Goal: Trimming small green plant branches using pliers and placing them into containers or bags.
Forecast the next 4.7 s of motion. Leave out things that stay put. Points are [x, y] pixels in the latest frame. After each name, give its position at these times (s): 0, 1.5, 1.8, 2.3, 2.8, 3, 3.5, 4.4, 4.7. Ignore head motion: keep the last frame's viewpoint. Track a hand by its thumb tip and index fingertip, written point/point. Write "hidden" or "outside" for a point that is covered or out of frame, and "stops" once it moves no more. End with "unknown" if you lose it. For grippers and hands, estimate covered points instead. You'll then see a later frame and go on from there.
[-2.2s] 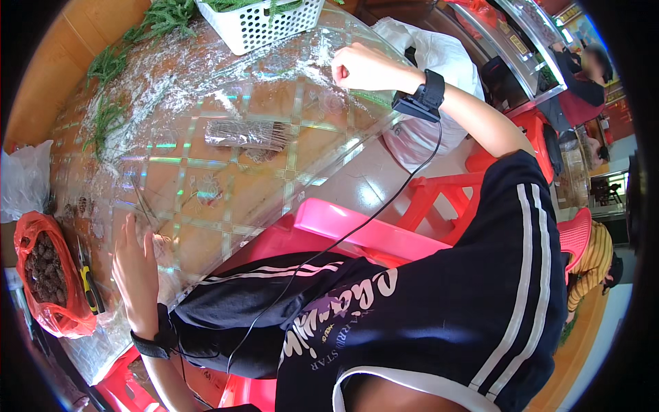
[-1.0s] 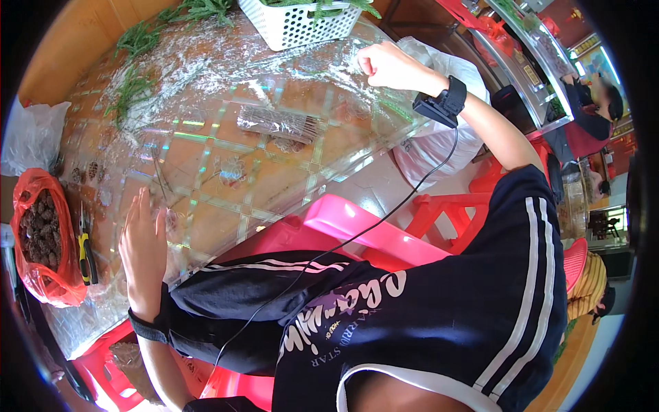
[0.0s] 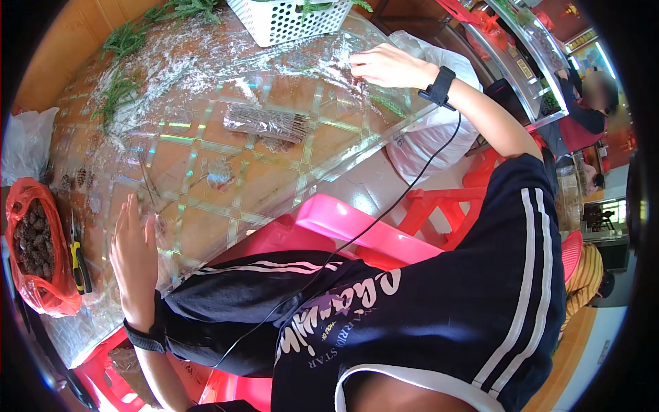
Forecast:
plastic-wrapped bundle of brown wires: [266, 123] [266, 123] [259, 118] [257, 118] [259, 104] [237, 103] [88, 190] [118, 172] [158, 124]
few thin brown wires: [148, 182] [148, 182] [148, 182] [148, 182] [134, 178] [128, 192] [113, 236] stops
left hand: [148, 218]/[130, 197] [152, 221]/[146, 184] [156, 219]/[153, 179] [157, 215]/[150, 179] [158, 210]/[157, 177] [155, 227]/[152, 196] [144, 264]/[136, 238] [149, 272]/[137, 244] [148, 271]/[138, 243]
right hand: [366, 75]/[361, 71] [217, 115]/[219, 98] [279, 130]/[271, 99] [280, 129]/[267, 101] [273, 121]/[265, 93] [248, 115]/[241, 90] [103, 191]/[95, 171] [118, 173]/[122, 162] [156, 122]/[163, 112]

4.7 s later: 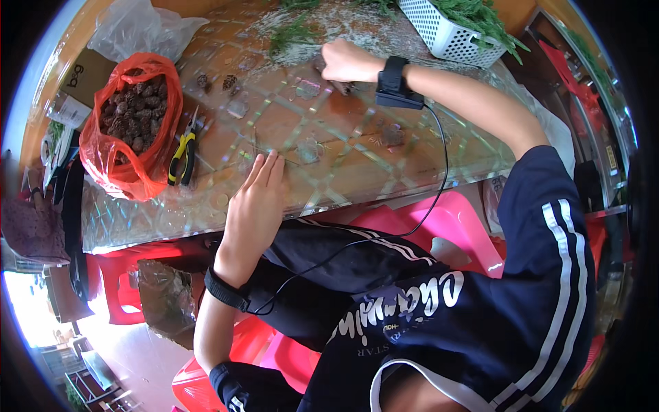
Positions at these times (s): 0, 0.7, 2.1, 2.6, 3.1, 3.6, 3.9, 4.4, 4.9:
plastic-wrapped bundle of brown wires: [332, 75] [456, 91] [442, 104] [297, 112] [285, 120] [455, 91] [319, 113] [245, 144] [436, 89]
few thin brown wires: [255, 142] [257, 141] [241, 146] [221, 161] [220, 164] [225, 158] [200, 175] stops
left hand: [274, 191]/[278, 161] [275, 189]/[275, 160] [253, 176]/[254, 169] [234, 190]/[233, 185] [235, 195]/[234, 190] [238, 189]/[234, 184] [219, 200]/[215, 195] [219, 198]/[212, 187] [232, 198]/[223, 185]
right hand: [329, 73]/[337, 69] [452, 84]/[461, 80] [439, 98]/[449, 95] [295, 114]/[308, 107] [276, 119]/[287, 111] [443, 84]/[455, 80] [307, 109]/[328, 104] [239, 139]/[250, 131] [438, 84]/[444, 78]

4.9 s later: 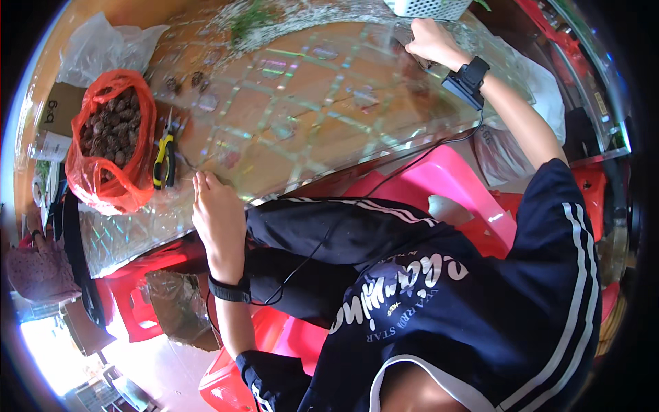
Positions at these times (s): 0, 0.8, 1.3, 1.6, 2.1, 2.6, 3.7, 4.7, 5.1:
plastic-wrapped bundle of brown wires: [414, 49] [430, 69] [495, 40] [503, 37] [508, 46] [502, 56] [372, 50] [390, 48] [434, 38]
few thin brown wires: [188, 165] [218, 145] [217, 150] [216, 149] [217, 148] stops
left hand: [224, 183]/[214, 171] [243, 172]/[233, 159] [240, 181]/[229, 161] [237, 181]/[228, 161] [237, 178]/[228, 160] [237, 178]/[228, 160] [242, 175]/[237, 153] [242, 176]/[235, 156] [241, 176]/[234, 158]
right hand: [416, 45]/[421, 38] [451, 67]/[434, 71] [481, 44]/[492, 34] [494, 43]/[506, 31] [510, 55]/[512, 41] [508, 58]/[509, 47] [390, 53]/[377, 32] [398, 57]/[390, 40] [438, 43]/[431, 27]

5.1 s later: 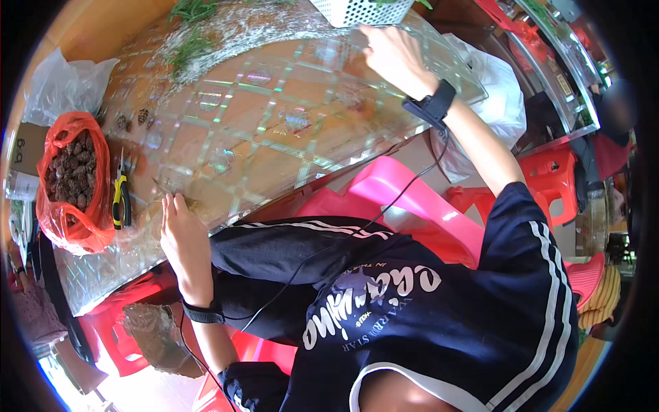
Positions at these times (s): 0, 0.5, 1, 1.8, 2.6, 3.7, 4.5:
plastic-wrapped bundle of brown wires: [364, 43] [314, 86] [402, 42] [357, 39] [431, 38] [412, 52] [449, 96]
right hand: [369, 48]/[361, 32] [335, 93]/[321, 77] [415, 48]/[400, 30] [367, 47]/[357, 36] [437, 47]/[429, 27] [419, 62]/[423, 60] [459, 99]/[448, 82]

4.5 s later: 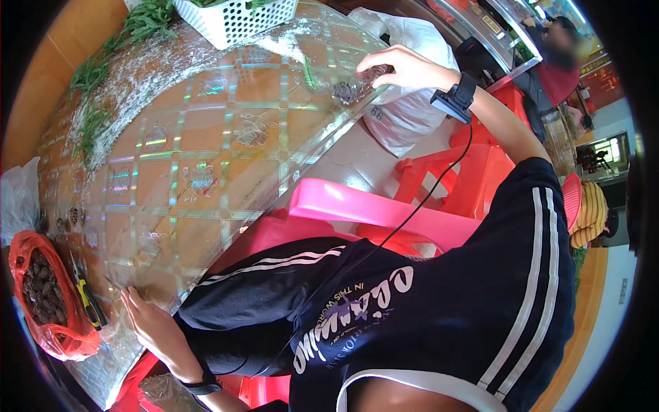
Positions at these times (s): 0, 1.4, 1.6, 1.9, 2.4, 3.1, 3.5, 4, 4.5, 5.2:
plastic-wrapped bundle of brown wires: [362, 84] [316, 69] [321, 75] [351, 78] [357, 59] [384, 67] [370, 96] [327, 72] [386, 94] [387, 69]
right hand: [375, 83]/[358, 69] [332, 63]/[316, 52] [338, 71]/[323, 60] [370, 80]/[356, 68] [371, 65]/[363, 51] [393, 67]/[382, 59] [387, 92]/[371, 79] [351, 71]/[340, 56] [391, 105]/[396, 93] [388, 79]/[397, 73]

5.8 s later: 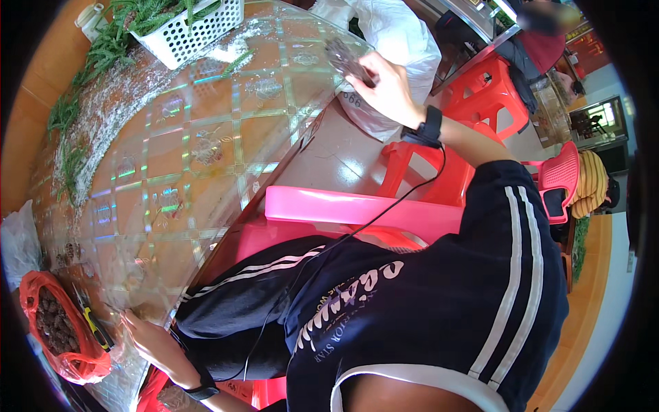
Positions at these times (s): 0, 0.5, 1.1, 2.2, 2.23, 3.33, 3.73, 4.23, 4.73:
plastic-wrapped bundle of brown wires: [350, 64] [335, 104] [366, 113] [335, 111] [336, 106] [295, 80] [306, 70] [287, 106] [360, 48]
right hand: [350, 77]/[361, 69] [340, 117]/[347, 106] [372, 109]/[371, 106] [350, 117]/[345, 101] [349, 111]/[343, 94] [308, 70]/[292, 62] [322, 66]/[308, 57] [305, 112]/[301, 95] [362, 59]/[371, 49]

